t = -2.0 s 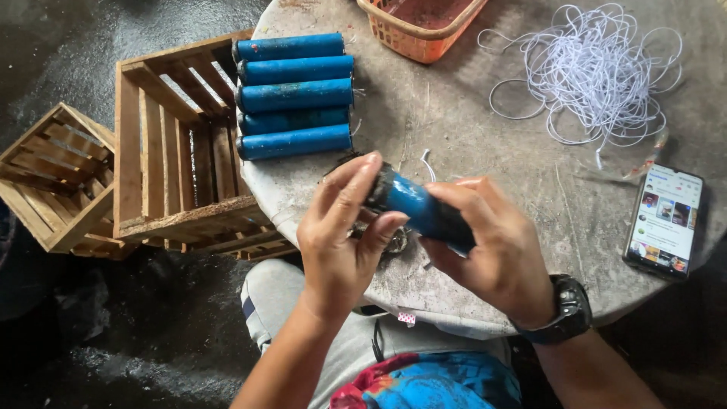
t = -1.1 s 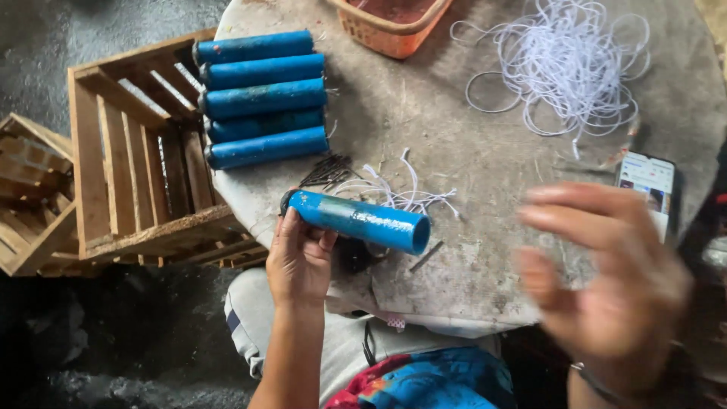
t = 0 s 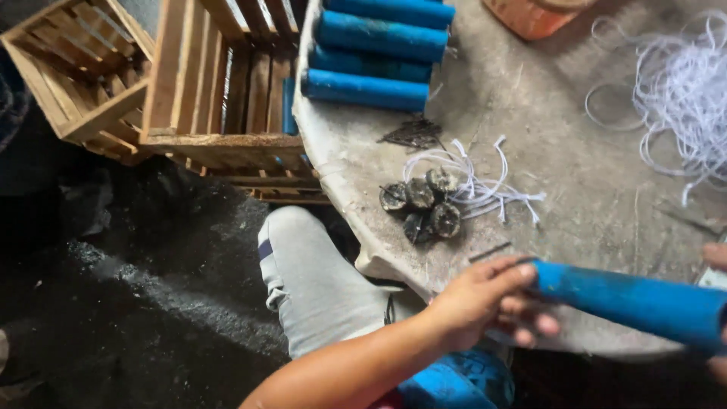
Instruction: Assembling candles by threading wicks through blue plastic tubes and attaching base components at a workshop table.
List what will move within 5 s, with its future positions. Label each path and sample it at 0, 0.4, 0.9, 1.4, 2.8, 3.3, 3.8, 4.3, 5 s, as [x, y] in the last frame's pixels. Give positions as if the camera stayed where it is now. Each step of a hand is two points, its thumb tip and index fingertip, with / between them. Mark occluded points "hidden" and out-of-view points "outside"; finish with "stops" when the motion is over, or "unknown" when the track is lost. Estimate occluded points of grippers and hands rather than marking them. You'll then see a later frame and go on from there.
blue plastic tube with black end cap: [630, 302] [655, 341] [613, 290] [611, 300] [649, 301] [645, 309] [635, 299] [627, 295] [621, 291]
thin metal nail: [490, 251] [490, 251] [487, 252] hidden hidden [597, 310] [584, 306] [595, 299] [602, 300]
left hand: [531, 271]/[535, 270] [468, 269]/[463, 275] [466, 260]/[473, 258] [597, 319]/[590, 329] [695, 334]/[657, 328] [610, 319]/[600, 348] [611, 336]/[596, 359] [637, 329]/[603, 344] [648, 335]/[604, 339]
right hand: [643, 348]/[639, 340] [717, 377]/[702, 375] [662, 332]/[656, 315] [674, 326]/[654, 318] [696, 307]/[680, 314] [692, 314]/[680, 312] [632, 338]/[666, 283] [607, 313]/[675, 284] [607, 316]/[674, 282]

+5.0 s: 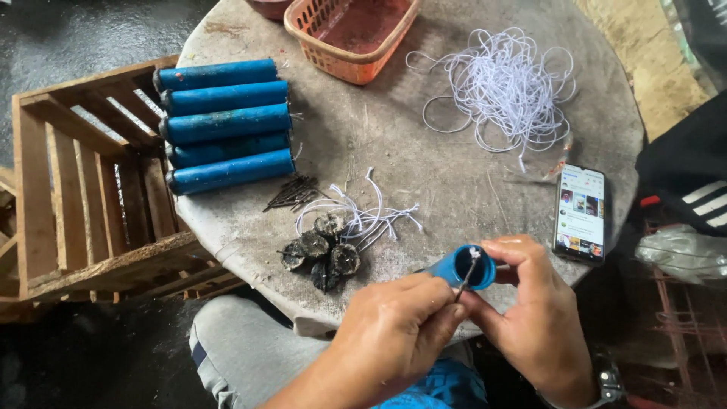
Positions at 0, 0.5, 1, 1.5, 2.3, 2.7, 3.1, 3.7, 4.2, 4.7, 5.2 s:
blue plastic tube with black end cap: [460, 269] [450, 275] [448, 280] [454, 286] [446, 288] [438, 293] [454, 287] [431, 261] [410, 266] [397, 265] [401, 264]
thin metal nail: [466, 278] [464, 280] [463, 287] [476, 289] [465, 295] [448, 292] [483, 296] [477, 231] [467, 235] [457, 238] [465, 239]
left hand: [462, 304]/[440, 320] [459, 315]/[440, 336] [466, 331]/[453, 341] [477, 337]/[459, 346] [461, 336]/[443, 348] [435, 325]/[418, 342] [439, 339]/[429, 317] [397, 302]/[371, 247] [399, 301]/[375, 241] [351, 297]/[341, 252] [343, 302]/[320, 240]
right hand: [459, 294]/[489, 247] [457, 299]/[489, 255] [465, 308]/[478, 264] [486, 316]/[488, 296] [470, 318]/[474, 300] [446, 332]/[471, 286] [474, 314]/[502, 271] [485, 248]/[466, 264] [418, 296]/[428, 253] [382, 282]/[370, 250] [382, 281]/[360, 250]

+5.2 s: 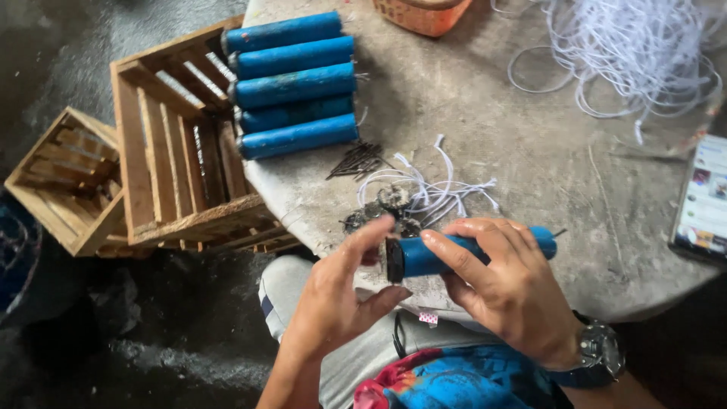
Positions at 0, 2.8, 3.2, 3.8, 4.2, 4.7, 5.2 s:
blue plastic tube with black end cap: [469, 251] [289, 118] stops
open blue plastic tube: hidden [111, 85] [323, 183] [550, 284] [519, 266] [521, 267] [538, 310]
black round cap with white wick: [393, 197] [393, 197] [393, 197] [394, 196] [394, 196] [394, 195] [461, 111]
left hand: [405, 289]/[383, 222] [73, 123]/[86, 108] [239, 192]/[268, 165] [405, 217]/[391, 207] [405, 216]/[386, 189] [400, 212]/[388, 187] [472, 208]/[491, 126]

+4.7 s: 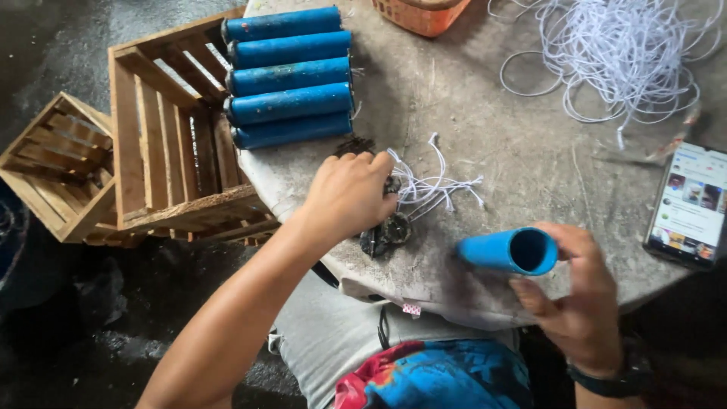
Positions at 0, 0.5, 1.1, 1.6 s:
open blue plastic tube: [507, 251] [516, 276] stops
black round cap with white wick: [390, 184] [455, 86] [523, 234] [517, 225]
left hand: [394, 197]/[383, 173] [455, 151]/[471, 68] [552, 290]/[585, 241] [531, 276]/[567, 237]
right hand: [519, 280]/[542, 233] [566, 227]/[563, 172] [522, 309]/[520, 301] [495, 284]/[497, 286]

